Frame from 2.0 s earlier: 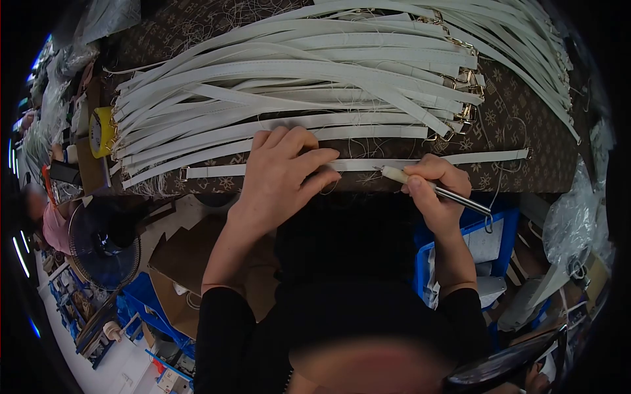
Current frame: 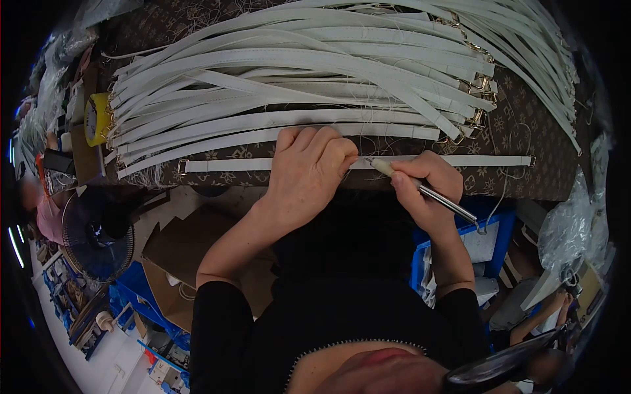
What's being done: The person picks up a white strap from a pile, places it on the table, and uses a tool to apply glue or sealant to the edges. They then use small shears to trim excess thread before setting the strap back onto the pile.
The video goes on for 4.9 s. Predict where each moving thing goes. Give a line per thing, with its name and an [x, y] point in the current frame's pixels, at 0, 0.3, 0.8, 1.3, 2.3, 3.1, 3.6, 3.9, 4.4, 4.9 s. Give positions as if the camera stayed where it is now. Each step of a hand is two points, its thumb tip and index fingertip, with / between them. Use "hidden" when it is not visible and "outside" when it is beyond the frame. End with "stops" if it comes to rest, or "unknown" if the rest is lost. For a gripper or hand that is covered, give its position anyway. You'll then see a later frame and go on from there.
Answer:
white strap with gold buckles: [359, 164] [359, 163] [358, 163] [358, 163] [372, 162] [373, 166] [368, 166] stops
metal pen tool with cream tip: [422, 188] [422, 188] [421, 189] [421, 187] [462, 183] [443, 196] [425, 200] stops
left hand: [351, 155]/[349, 151] [351, 155]/[349, 150] [351, 155]/[348, 151] [350, 156]/[349, 151] [339, 162]/[343, 161] [358, 176]/[360, 170] [353, 171]/[352, 167] stops
right hand: [395, 174]/[395, 164] [394, 174]/[395, 164] [391, 175]/[396, 167] [392, 174]/[395, 167] [446, 169]/[443, 159] [416, 182]/[420, 170] [394, 187]/[399, 178] stops

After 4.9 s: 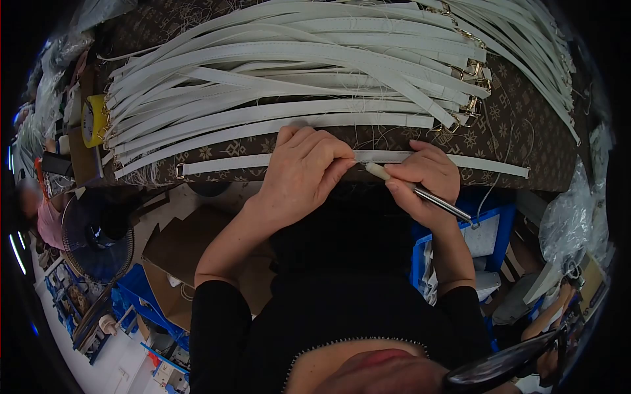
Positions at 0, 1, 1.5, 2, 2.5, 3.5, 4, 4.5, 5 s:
white strap with gold buckles: [359, 156] [365, 211] [358, 222] [355, 220] [347, 189] outside hidden hidden hidden
metal pen tool with cream tip: [417, 191] [455, 212] [449, 230] [450, 223] [516, 214] [554, 168] [572, 138] [470, 177] [465, 200]
small black thread shears: hidden hidden hidden hidden hidden [62, 147] [83, 115] [63, 158] [346, 216]
left hand: [348, 160]/[345, 155] [359, 217]/[370, 207] [364, 205]/[369, 217] [364, 226]/[378, 215] [233, 193]/[239, 179] outside [95, 110]/[96, 116] [114, 124]/[115, 118] [358, 174]/[350, 167]
right hand: [386, 180]/[392, 170] [426, 187]/[438, 169] [419, 209]/[433, 196] [422, 200]/[435, 190] [513, 187]/[520, 171] unknown

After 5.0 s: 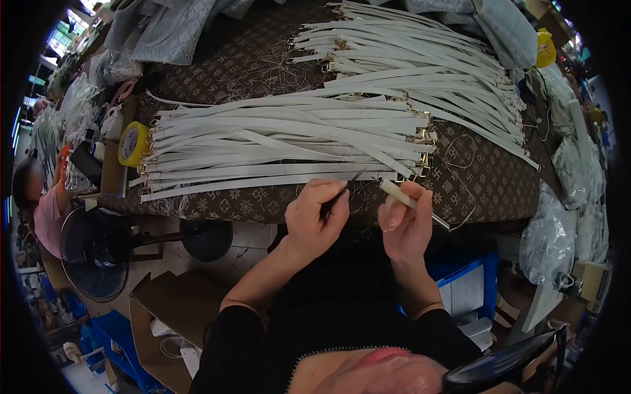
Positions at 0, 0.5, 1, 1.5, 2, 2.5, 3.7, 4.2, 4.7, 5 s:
metal pen tool with cream tip: [414, 204] [402, 211] [404, 212] [403, 214] [394, 230] [416, 219] [408, 216] [402, 224] [405, 219] [406, 219]
left hand: [346, 197]/[342, 186] [345, 190]/[340, 184] [347, 194]/[341, 189] [343, 197]/[341, 196] [341, 193]/[340, 195] [341, 194]/[340, 195] [351, 200]/[348, 196] stops
right hand: [433, 196]/[399, 185] [418, 206]/[385, 194] [417, 206]/[388, 195] [416, 207]/[386, 196] [371, 224]/[372, 214] [392, 219]/[392, 207] [391, 212]/[387, 199] [380, 219]/[382, 208] [383, 217]/[384, 203] [385, 216]/[385, 204]

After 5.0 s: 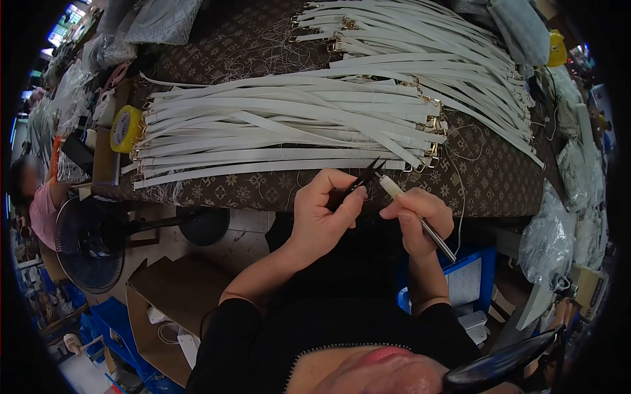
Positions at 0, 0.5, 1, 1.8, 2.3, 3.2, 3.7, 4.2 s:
right hand: [395, 211]/[396, 198] [394, 210]/[395, 198] [399, 209]/[403, 195] [385, 208]/[385, 204] [383, 215]/[380, 214] [387, 212]/[380, 211] [390, 208]/[396, 198] [389, 210]/[394, 201]

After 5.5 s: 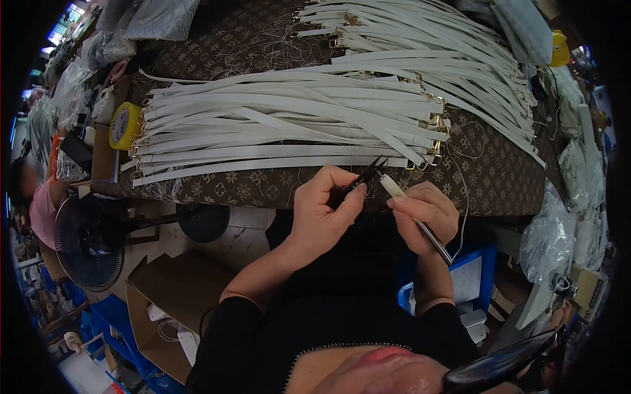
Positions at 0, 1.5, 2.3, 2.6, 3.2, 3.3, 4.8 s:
metal pen tool with cream tip: [415, 217] [423, 209] [403, 218] [396, 218] [409, 215] [406, 219] [449, 201]
small black thread shears: [359, 181] [360, 180] [355, 178] [351, 175] [355, 177] [355, 177] [242, 138]
left hand: [361, 188]/[357, 184] [364, 188]/[358, 186] [359, 184]/[354, 181] [356, 182]/[350, 179] [356, 184]/[350, 178] [357, 184]/[351, 178] [246, 140]/[240, 133]
right hand: [391, 208]/[394, 200] [422, 213]/[407, 180] [385, 207]/[390, 195] [381, 207]/[378, 200] [388, 204]/[392, 195] [387, 206]/[391, 197] [445, 193]/[451, 172]

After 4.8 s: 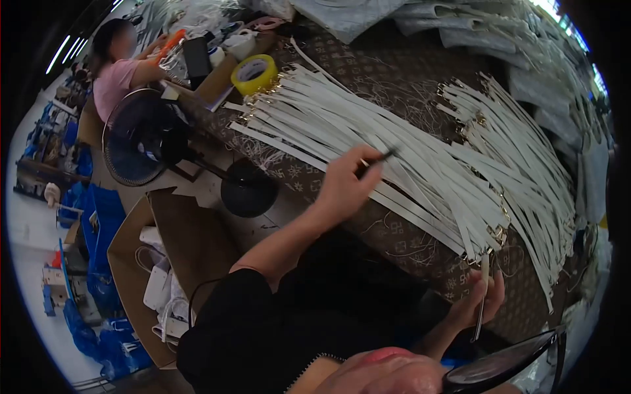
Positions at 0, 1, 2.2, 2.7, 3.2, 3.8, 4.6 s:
metal pen tool with cream tip: [482, 294] [499, 301] [499, 301] [474, 290] [469, 285] stops
small black thread shears: [375, 162] hidden hidden [262, 75] stops
white strap with gold buckles: hidden hidden [432, 186] [412, 235] stops
left hand: [375, 165]/[373, 157] [291, 72]/[296, 59] [442, 197]/[455, 196] [398, 243]/[414, 238] [420, 262]/[439, 247] [416, 251]/[423, 250] [416, 255]/[420, 250]
right hand: [483, 286]/[494, 273] [502, 298]/[506, 278] [498, 302]/[508, 279] [471, 286]/[473, 266] [478, 297]/[466, 260] stops

